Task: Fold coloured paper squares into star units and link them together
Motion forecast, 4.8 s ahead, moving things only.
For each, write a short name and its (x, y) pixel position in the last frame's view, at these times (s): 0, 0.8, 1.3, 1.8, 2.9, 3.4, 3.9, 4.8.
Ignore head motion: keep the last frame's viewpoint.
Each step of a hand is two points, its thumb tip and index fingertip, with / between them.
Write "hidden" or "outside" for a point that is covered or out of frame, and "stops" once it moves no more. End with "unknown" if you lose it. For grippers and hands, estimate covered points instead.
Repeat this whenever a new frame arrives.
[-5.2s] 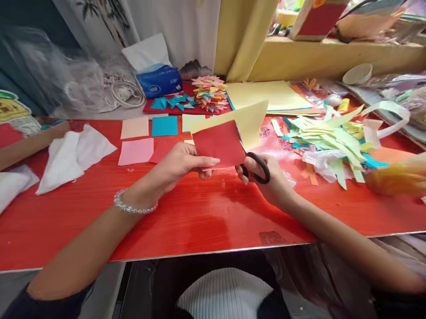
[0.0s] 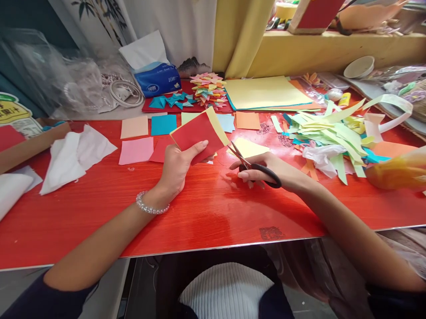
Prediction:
single red paper square: (198, 136) (204, 141) (203, 141) (203, 141) (203, 143) (206, 145) (209, 149) (215, 152)
yellow paper sheets: (216, 125) (225, 128) (223, 127) (223, 127) (221, 128) (225, 133) (228, 136) (231, 137)
left hand: (210, 140)/(209, 143) (217, 145)/(215, 144) (218, 146)/(216, 146) (217, 146)/(215, 145) (215, 146)/(215, 155) (218, 148)/(219, 160) (221, 150)/(223, 163) (226, 153)/(225, 166)
right hand: (234, 175)/(230, 172) (234, 178)/(229, 174) (232, 175)/(233, 180) (232, 172)/(246, 184) (226, 174)/(246, 184) (226, 171)/(245, 185) (226, 170)/(243, 184) (230, 166)/(231, 145)

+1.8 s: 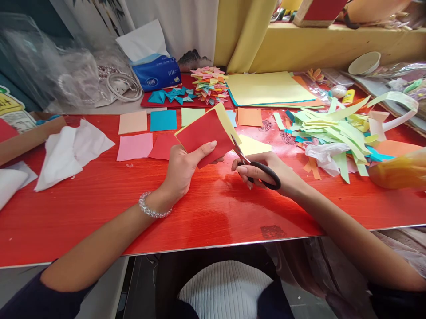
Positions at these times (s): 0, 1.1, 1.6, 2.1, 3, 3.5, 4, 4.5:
single red paper square: (204, 137) (204, 139) (208, 142) (211, 145) (216, 148) (218, 151) (219, 153) (220, 154)
yellow paper sheets: (226, 122) (223, 124) (228, 129) (230, 132) (233, 133) (236, 135) (237, 137) (239, 137)
left hand: (219, 142)/(217, 142) (217, 142)/(217, 152) (220, 144)/(221, 157) (223, 146)/(225, 160) (229, 150)/(226, 163) (232, 152)/(230, 163) (232, 154)/(231, 166) (236, 156)/(237, 166)
right hand: (234, 169)/(248, 182) (228, 171)/(248, 182) (228, 168)/(247, 183) (228, 167)/(245, 182) (233, 163)/(232, 142) (234, 161)/(236, 139) (235, 160)/(236, 140) (238, 158)/(235, 141)

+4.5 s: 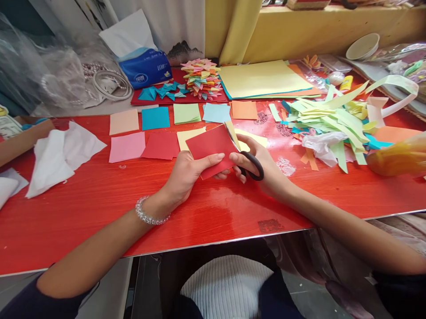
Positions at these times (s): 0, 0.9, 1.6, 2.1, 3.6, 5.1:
black-handled scissors: (244, 157) (245, 159) (227, 182) stops
single red paper square: (212, 151) (216, 154) (188, 132) (205, 142) (251, 104) (294, 185)
yellow paper sheets: (230, 132) hidden (200, 151) hidden (191, 119) hidden
left hand: (228, 152)/(230, 162) (230, 157)/(231, 163) (201, 136)/(192, 147) (217, 149)/(215, 152) (186, 122)/(184, 119) (225, 135)/(221, 135)
right hand: (230, 154)/(229, 136) (230, 155)/(231, 134) (240, 188)/(229, 178) (213, 139)/(230, 143) (260, 103)/(266, 117) (263, 144)/(265, 136)

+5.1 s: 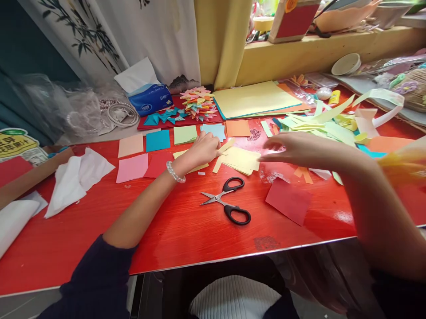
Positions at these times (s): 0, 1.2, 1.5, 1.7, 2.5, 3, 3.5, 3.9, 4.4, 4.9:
left hand: (221, 152)/(217, 153) (228, 146)/(220, 146) (236, 152)/(233, 151) (217, 144)/(219, 144) (214, 137)/(214, 137) (235, 145)/(233, 147) (225, 157)/(226, 150) (229, 162)/(226, 158) (235, 171)/(226, 169) unknown
right hand: (254, 161)/(257, 152) (242, 161)/(245, 154) (241, 157)/(241, 143) (239, 156)/(240, 145) (241, 156)/(241, 146) (244, 150)/(242, 151) (244, 159)/(239, 147) (244, 157)/(239, 148) (241, 174)/(240, 155) (242, 163)/(238, 156)

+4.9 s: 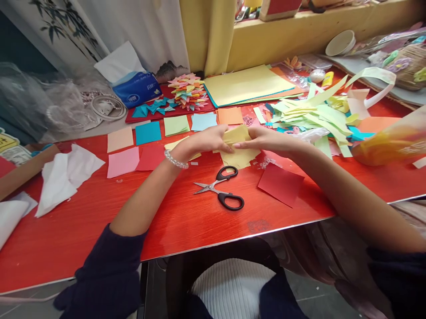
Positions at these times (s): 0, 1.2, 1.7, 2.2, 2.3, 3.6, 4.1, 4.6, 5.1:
stack of yellow paper squares: (177, 146) (177, 146) (177, 146) (177, 146) (177, 146) (218, 129) (217, 127) (218, 118) (213, 117)
right hand: (233, 150)/(229, 144) (331, 85)/(383, 51) (282, 98)/(296, 68) (274, 107)/(283, 81) (273, 107)/(282, 82) (217, 138)/(224, 121) (219, 130)/(221, 119) (224, 123)/(221, 121) (224, 124)/(221, 120)

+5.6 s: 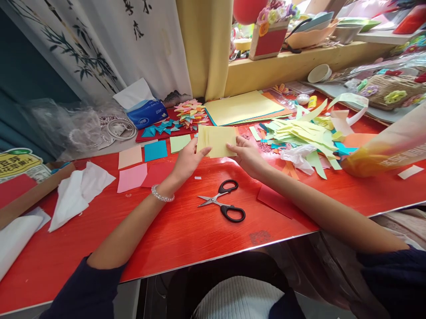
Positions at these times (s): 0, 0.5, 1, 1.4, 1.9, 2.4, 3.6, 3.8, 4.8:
single red paper square: (274, 200) (274, 200) (274, 200) (274, 200) (274, 200) (274, 200) (274, 200) (274, 200) (268, 228)
stack of yellow paper squares: (217, 142) (218, 150) (218, 148) (217, 153) (214, 155) (214, 157) (198, 158) (195, 159) (195, 162)
left hand: (213, 147)/(210, 141) (209, 155)/(210, 140) (210, 153)/(216, 134) (205, 158)/(209, 136) (165, 178)/(161, 170) (166, 165)/(157, 164) (200, 152)/(198, 153) (194, 153)/(194, 153) (273, 206)/(263, 193)
right hand: (225, 144)/(223, 139) (222, 151)/(224, 139) (223, 155)/(220, 142) (225, 153)/(222, 149) (224, 157)/(221, 155) (223, 157)/(221, 157) (215, 160)/(214, 156) (219, 156)/(217, 151) (290, 241)/(266, 223)

